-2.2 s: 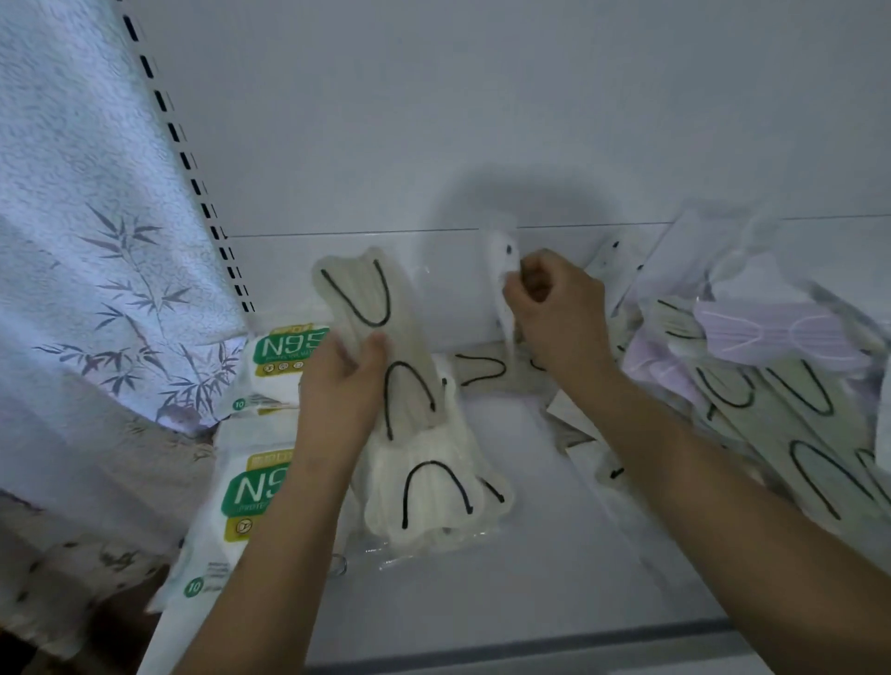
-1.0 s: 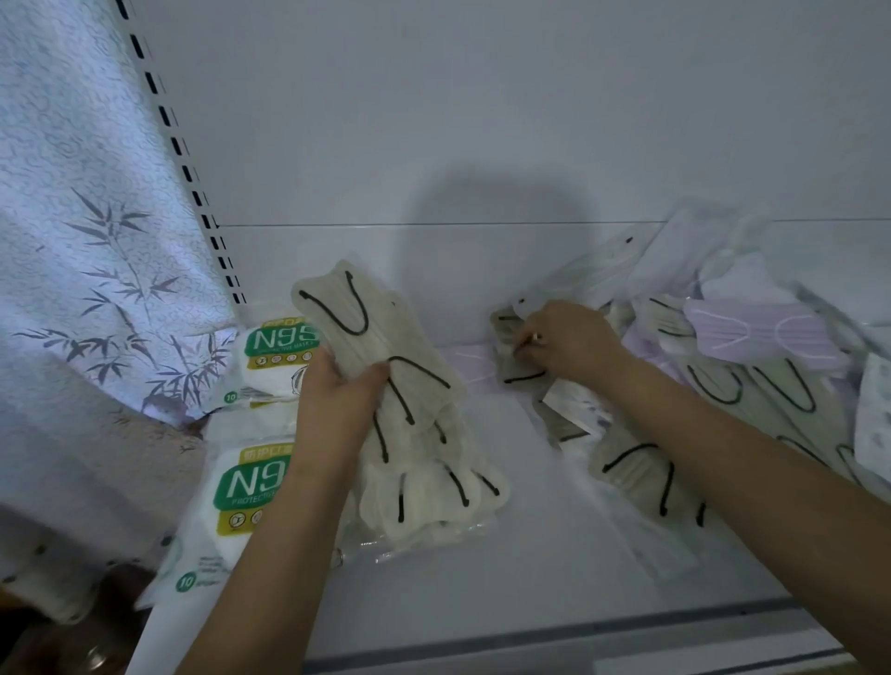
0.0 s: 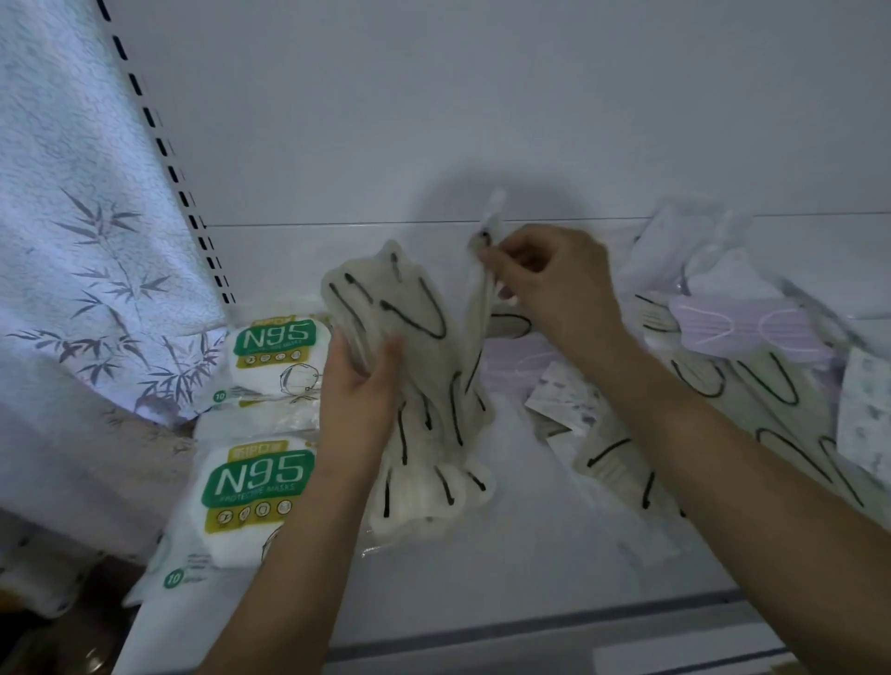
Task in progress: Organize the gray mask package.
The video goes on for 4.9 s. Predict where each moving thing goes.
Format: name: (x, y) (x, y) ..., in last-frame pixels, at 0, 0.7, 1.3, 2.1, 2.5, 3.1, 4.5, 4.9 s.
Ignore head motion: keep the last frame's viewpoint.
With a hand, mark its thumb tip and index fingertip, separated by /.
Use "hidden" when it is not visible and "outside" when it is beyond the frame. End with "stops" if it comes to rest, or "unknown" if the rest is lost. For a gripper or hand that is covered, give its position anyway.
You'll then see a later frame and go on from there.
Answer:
stack of gray packaged masks: (404, 355) (389, 395) (412, 388) (492, 406) (585, 427) (667, 384) (471, 440) (425, 411)
gray packaged mask: (477, 306) (384, 385) hidden hidden hidden hidden hidden hidden
gray packaged mask: (512, 326) (521, 290) (528, 270) (486, 394) hidden hidden hidden hidden
gray packaged mask: hidden hidden hidden (760, 402) (682, 370) (746, 320) (455, 420) hidden
left hand: (399, 330)/(387, 311) (384, 368)/(374, 348) (400, 355)/(399, 351) (498, 392)/(490, 382) (572, 408)/(565, 394) (609, 359)/(619, 357) (443, 426)/(415, 425) (391, 400)/(375, 387)
right hand: (479, 246)/(492, 270) (513, 324)/(523, 318) (533, 151)/(527, 168) (628, 426)/(711, 375) (732, 406)/(729, 434) (765, 335)/(746, 355) (600, 548)/(542, 452) (523, 393)/(510, 352)

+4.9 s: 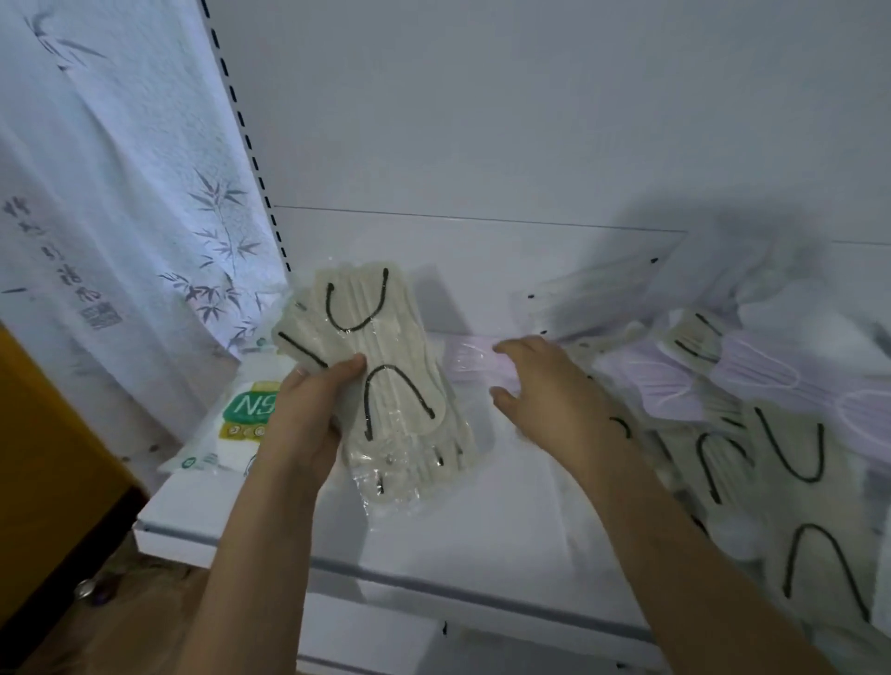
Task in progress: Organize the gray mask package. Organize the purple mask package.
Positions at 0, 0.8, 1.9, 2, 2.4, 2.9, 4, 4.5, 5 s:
stack of gray packaged masks: (379, 373) (485, 443) stops
stack of purple packaged masks: (480, 359) (526, 257) (477, 317) (490, 329) (463, 348) (570, 309) (528, 348) (501, 347) (469, 366)
purple packaged mask: (814, 390) (814, 390) (814, 390) (814, 390) (814, 390) (814, 390) (529, 351) hidden hidden
left hand: (364, 362)/(361, 351) (501, 313)/(505, 276) (463, 349)/(465, 332) (491, 354)/(493, 341) (479, 363)/(475, 349) (614, 386)/(617, 382) (541, 334)/(544, 331) (500, 367)/(490, 344) (463, 375)/(454, 351)
right hand: (499, 385)/(498, 345) (539, 247)/(530, 275) (554, 318)/(570, 288) (523, 355)/(540, 327) (631, 420)/(638, 358) (618, 313)/(603, 317) (539, 331)/(571, 318) (578, 508)/(660, 412) (750, 389)/(768, 392)

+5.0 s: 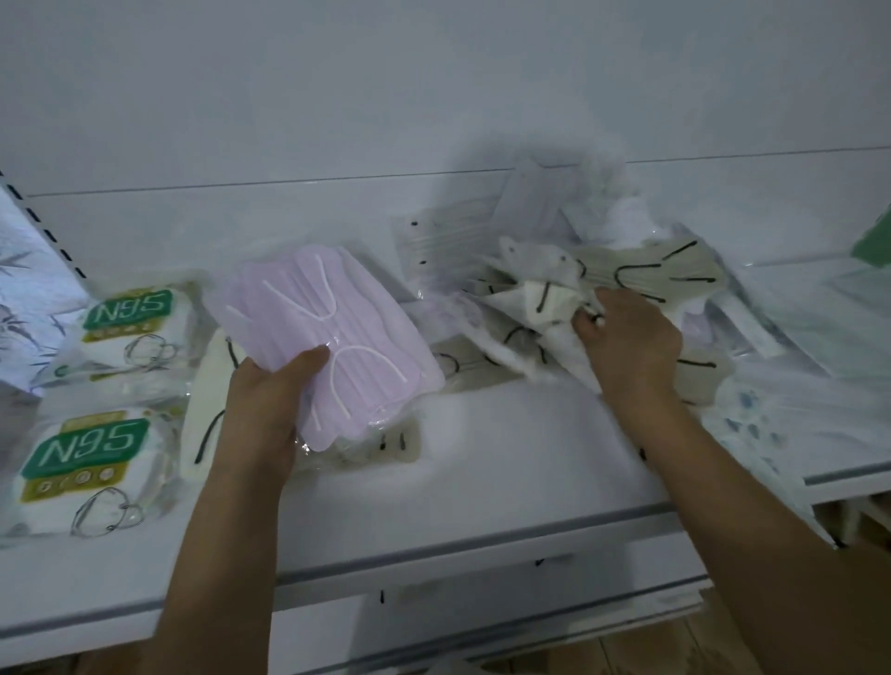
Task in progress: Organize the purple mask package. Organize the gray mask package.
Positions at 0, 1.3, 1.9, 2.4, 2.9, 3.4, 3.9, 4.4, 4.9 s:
stack of purple packaged masks: (331, 341) (263, 348) (375, 318) (475, 313) (428, 320) (310, 480) (301, 486) stops
stack of gray packaged masks: hidden (450, 353) (450, 353) (450, 353) (450, 353) (450, 353) (450, 353) (512, 328) (470, 321)
left hand: (325, 352)/(311, 330) (264, 359)/(257, 340) (301, 469)/(253, 368) (303, 457)/(318, 345) (312, 409)/(310, 327) (228, 474)/(133, 418) (357, 382)/(322, 347) (420, 322)/(421, 314) (468, 305)/(478, 286)
right hand: (580, 301)/(595, 300) (260, 318)/(294, 295) (377, 277)/(391, 280) (481, 282)/(494, 270) (464, 321)/(472, 287) (373, 451)/(407, 390) (378, 387)/(391, 358) (557, 292)/(562, 308) (511, 281)/(563, 242)

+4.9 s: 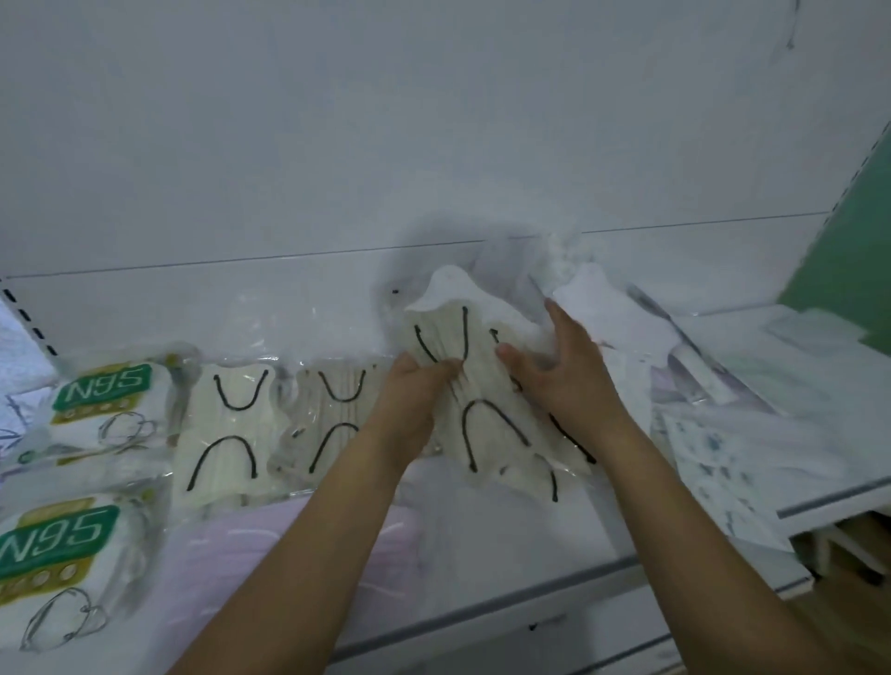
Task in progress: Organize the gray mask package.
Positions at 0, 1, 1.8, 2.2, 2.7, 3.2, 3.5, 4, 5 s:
stack of gray packaged masks: (473, 390) (532, 345) (540, 401) (556, 408) (468, 426) (503, 444) (464, 459) (521, 389) (419, 434)
purple packaged mask: hidden hidden (625, 318) (648, 351) stops
left hand: (456, 365)/(464, 347) (464, 334)/(479, 336) (464, 384)/(460, 375) (468, 381)/(469, 378) (404, 413)/(405, 403) (424, 406)/(422, 409) (393, 431)/(386, 420) (396, 367)/(441, 359) (390, 411)/(382, 397)
right hand: (497, 343)/(539, 305) (643, 306)/(638, 295) (656, 313)/(654, 319) (572, 376)/(589, 387) (526, 414)/(535, 398) (488, 450)/(467, 431) (493, 417)/(509, 366) (489, 406)/(473, 360) (541, 321)/(536, 343)

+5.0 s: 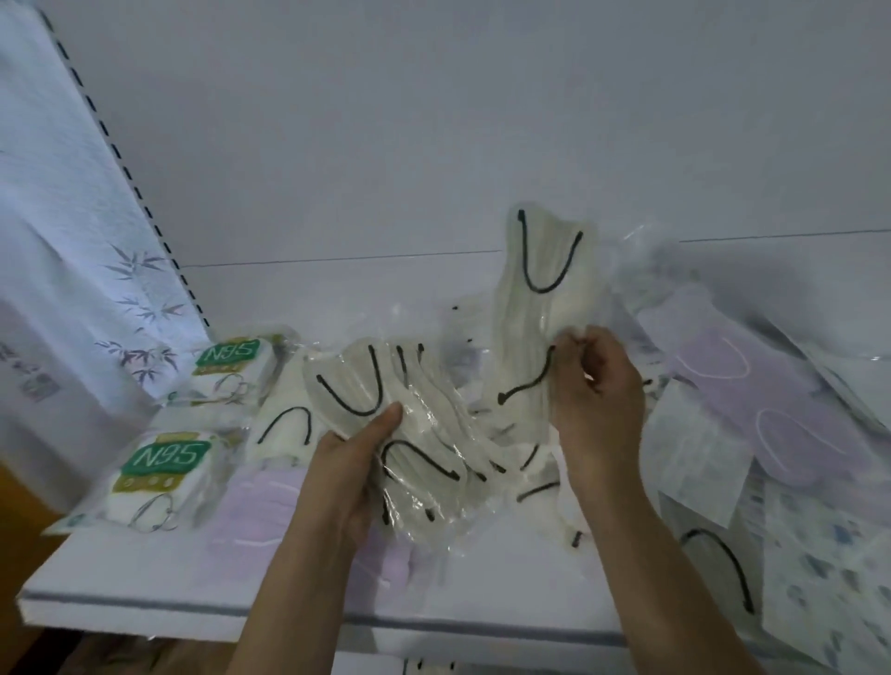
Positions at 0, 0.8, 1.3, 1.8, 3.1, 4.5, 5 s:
stack of gray packaged masks: (397, 431) (429, 355) (444, 354) (404, 333) (382, 407) stops
gray packaged mask: hidden hidden hidden hidden (437, 438) (439, 421) (405, 327)
left hand: (402, 409)/(401, 396) (397, 381)/(412, 384) (414, 363)/(407, 345) (392, 341)/(380, 354) (499, 363)/(483, 335) (383, 384)/(351, 336) (432, 353)/(425, 328)
right hand: (561, 336)/(555, 360) (473, 363)/(471, 346) (495, 358)/(493, 342) (447, 320)/(470, 325) (512, 295)/(529, 323) (457, 437)/(465, 438) (425, 290)/(427, 304)

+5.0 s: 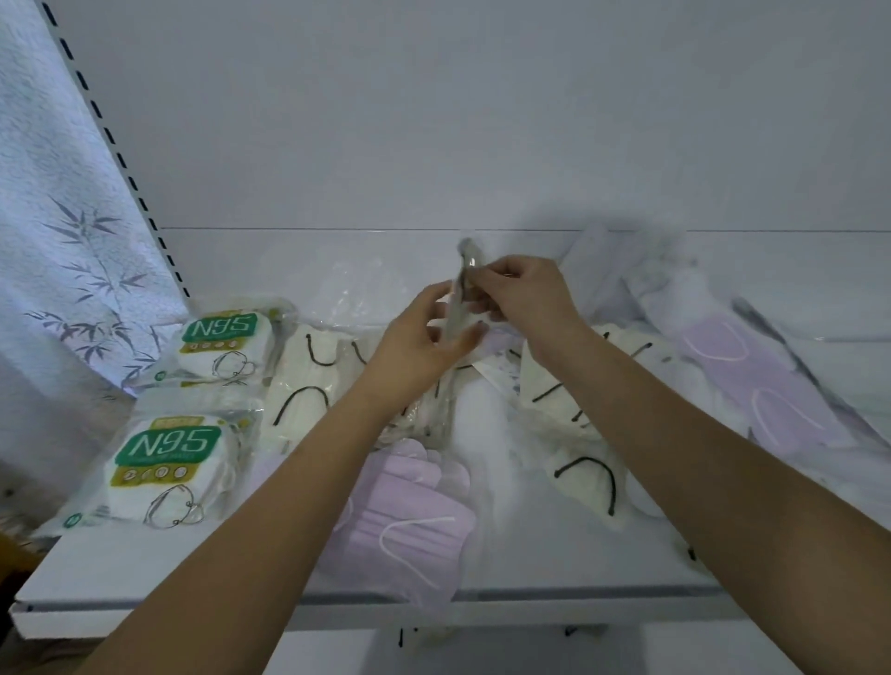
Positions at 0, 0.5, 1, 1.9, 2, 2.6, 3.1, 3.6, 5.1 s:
stack of cream packaged masks: (578, 383) (578, 383) (578, 383) (578, 383) (578, 383) (561, 382) (753, 301) (844, 389) outside
gray packaged mask: (459, 306) (422, 376) hidden hidden hidden hidden hidden hidden hidden
gray packaged mask: (536, 285) (536, 285) (536, 285) (450, 244) (415, 316) (407, 375) stops
left hand: (479, 332)/(468, 307) (406, 325)/(387, 296) (466, 325)/(458, 305) (414, 377)/(392, 353) (404, 370)/(388, 363) (610, 413)/(549, 346) (647, 360)/(629, 305) (539, 388)/(485, 360) (815, 435)/(751, 388)
right hand: (471, 268)/(471, 282) (526, 352)/(523, 337) (517, 290)/(522, 287) (495, 245)/(488, 242) (466, 302)/(446, 292) (677, 413)/(715, 390) (698, 338)/(699, 326) (725, 372)/(732, 347) (807, 411)/(795, 393)

